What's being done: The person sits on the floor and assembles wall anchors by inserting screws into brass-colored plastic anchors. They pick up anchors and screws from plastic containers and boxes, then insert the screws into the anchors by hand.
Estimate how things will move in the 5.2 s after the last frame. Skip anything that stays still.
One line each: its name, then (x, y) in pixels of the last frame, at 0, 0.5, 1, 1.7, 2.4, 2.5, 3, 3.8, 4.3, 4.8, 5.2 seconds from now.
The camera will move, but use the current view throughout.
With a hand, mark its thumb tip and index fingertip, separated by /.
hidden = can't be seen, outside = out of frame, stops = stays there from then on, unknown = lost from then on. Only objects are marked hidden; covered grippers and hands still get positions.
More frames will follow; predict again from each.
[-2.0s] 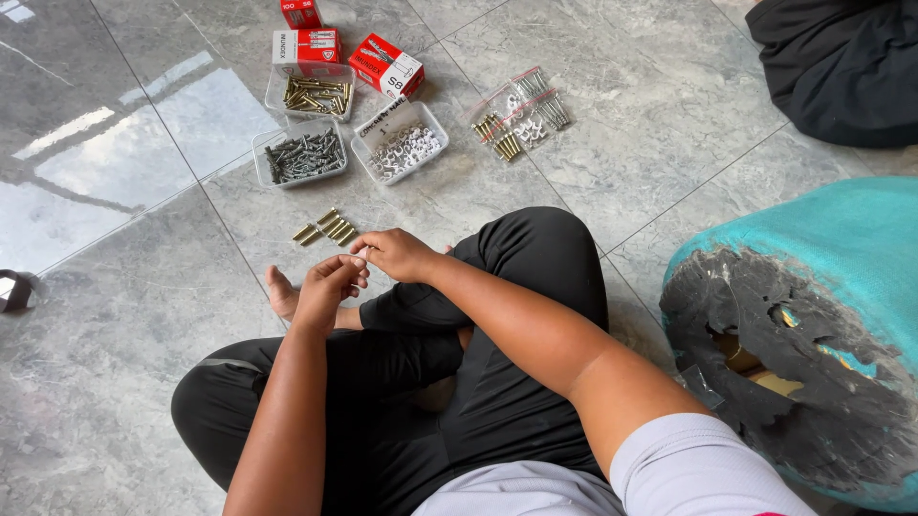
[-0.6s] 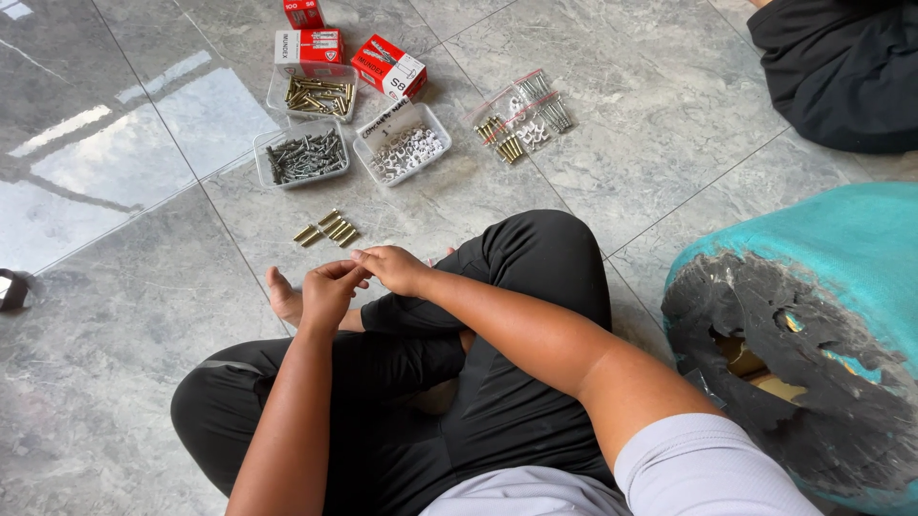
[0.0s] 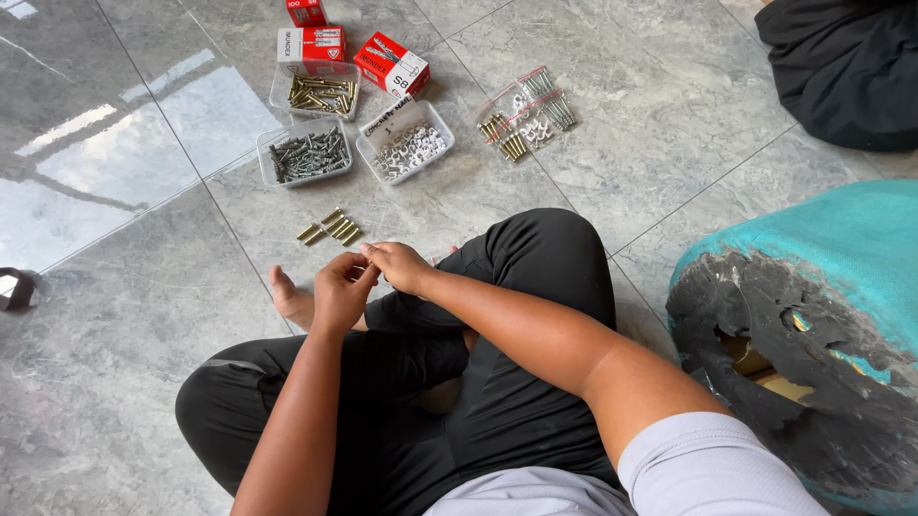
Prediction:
brass-colored anchor bolt: (369, 258) (380, 265) (356, 247) (351, 247) (352, 238) (352, 238) (356, 238) (352, 250) (353, 260) (380, 261) (378, 254)
left hand: (378, 262)/(375, 266) (384, 272)/(382, 274) (352, 249)/(346, 252) (347, 246)/(343, 250) (324, 248)/(326, 270) (328, 245)/(332, 270) (348, 261)/(363, 241) (356, 249)/(362, 257) (353, 259)/(362, 262) (379, 258)/(383, 274) (371, 254)/(379, 265)
right hand: (359, 244)/(362, 266) (369, 239)/(368, 244) (372, 221)/(376, 220) (364, 243)/(357, 235) (364, 230)/(362, 232) (364, 231)/(361, 234) (363, 230)/(362, 232) (361, 253)/(360, 245) (386, 229)/(363, 227) (378, 228)/(351, 221) (375, 231)/(349, 224)

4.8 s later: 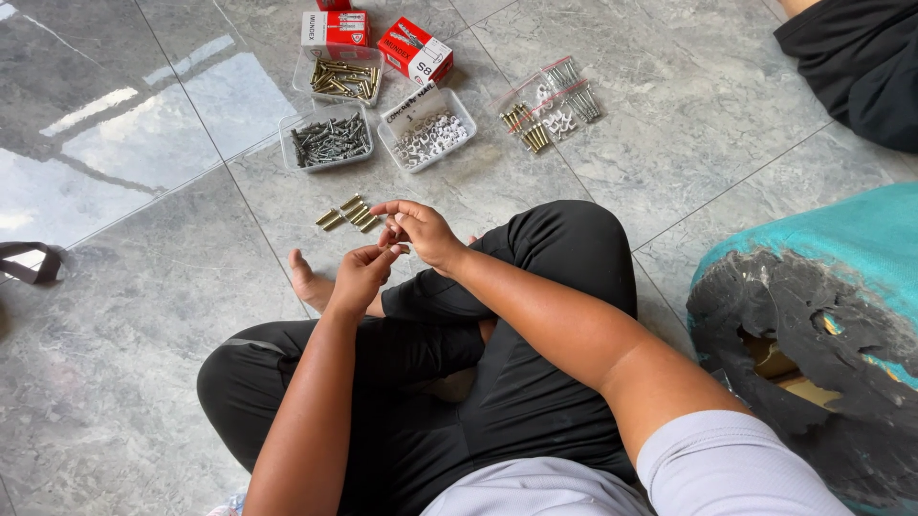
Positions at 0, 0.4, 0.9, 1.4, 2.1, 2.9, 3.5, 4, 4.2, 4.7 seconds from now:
brass-colored anchor bolt: (399, 249) (397, 242) (392, 246) (395, 234) (385, 230) (377, 225) (375, 226) (376, 228) (376, 229) (377, 241)
left hand: (399, 246)/(402, 262) (390, 242)/(398, 253) (405, 250)/(404, 263) (395, 245)/(403, 252) (384, 241)/(394, 247) (362, 241)/(358, 261) (363, 230)/(367, 253) (366, 228)/(379, 249) (367, 228)/(369, 257) (371, 229)/(377, 267)
right hand: (398, 216)/(371, 208) (396, 219)/(369, 211) (388, 229)/(360, 220) (416, 198)/(393, 195) (410, 204)/(387, 196) (387, 210)/(388, 209) (385, 213)/(387, 210) (384, 218)/(385, 214) (380, 222)/(380, 216) (377, 248)/(373, 238)

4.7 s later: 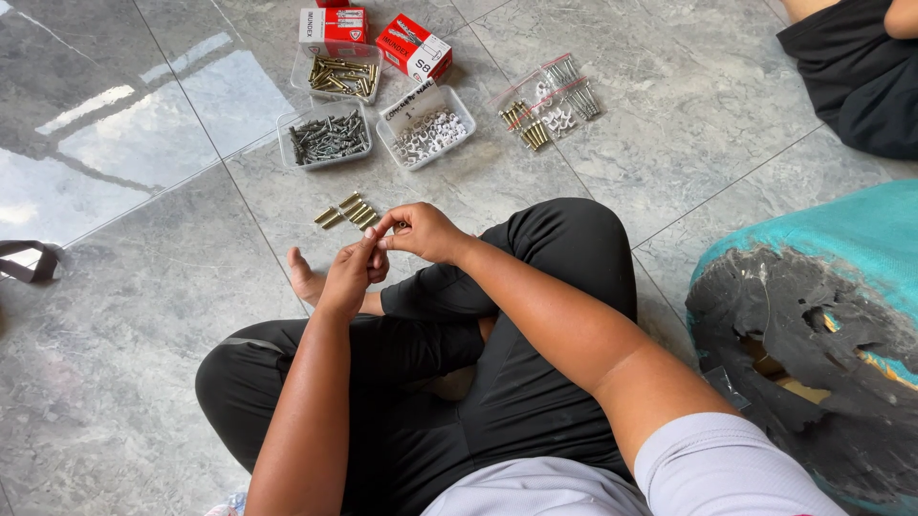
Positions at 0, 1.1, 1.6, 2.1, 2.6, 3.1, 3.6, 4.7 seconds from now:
brass-colored anchor bolt: (377, 239) (377, 225) (371, 222) (373, 222) (375, 222) (375, 221) (373, 224) (366, 239)
left hand: (371, 227)/(377, 266) (365, 229)/(381, 239) (373, 224)/(370, 213) (373, 225)/(369, 220) (355, 250)/(365, 212) (357, 233)/(356, 213) (349, 225)/(349, 226) (354, 226)/(366, 226)
right hand: (377, 247)/(373, 236) (381, 220)/(379, 211) (382, 222)/(381, 209) (386, 215)/(386, 214) (385, 216)/(386, 212) (387, 212)/(385, 209) (385, 218)/(385, 215) (368, 247)/(371, 243)

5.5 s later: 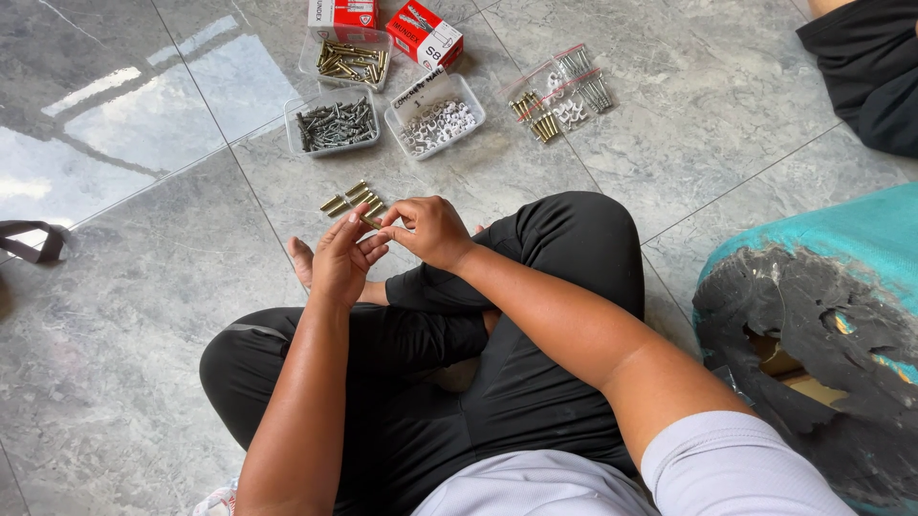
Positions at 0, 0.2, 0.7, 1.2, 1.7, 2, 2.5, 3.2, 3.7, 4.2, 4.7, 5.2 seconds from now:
brass-colored anchor bolt: (374, 225) (374, 225) (381, 224) (388, 236) (397, 243) (406, 249) (416, 257) (401, 246) (399, 247) (396, 246) (392, 242) (390, 242)
left hand: (354, 218)/(365, 205) (357, 218)/(366, 205) (367, 221)/(375, 205) (379, 226)/(389, 216) (390, 235)/(400, 229) (402, 243)/(411, 239) (411, 251)/(420, 251) (400, 243)/(406, 247) (401, 245)/(397, 248) (399, 243)/(396, 248) (386, 238)/(395, 244) (383, 230)/(402, 240)
right hand: (383, 232)/(384, 227) (383, 236)/(386, 229) (390, 236)/(394, 231) (402, 206)/(399, 198) (392, 225)/(389, 223) (409, 244)/(405, 239) (417, 252)/(414, 250) (408, 248)/(409, 243) (405, 246)/(399, 241) (402, 248)/(398, 241) (389, 238)/(405, 243) (395, 240)/(417, 252)

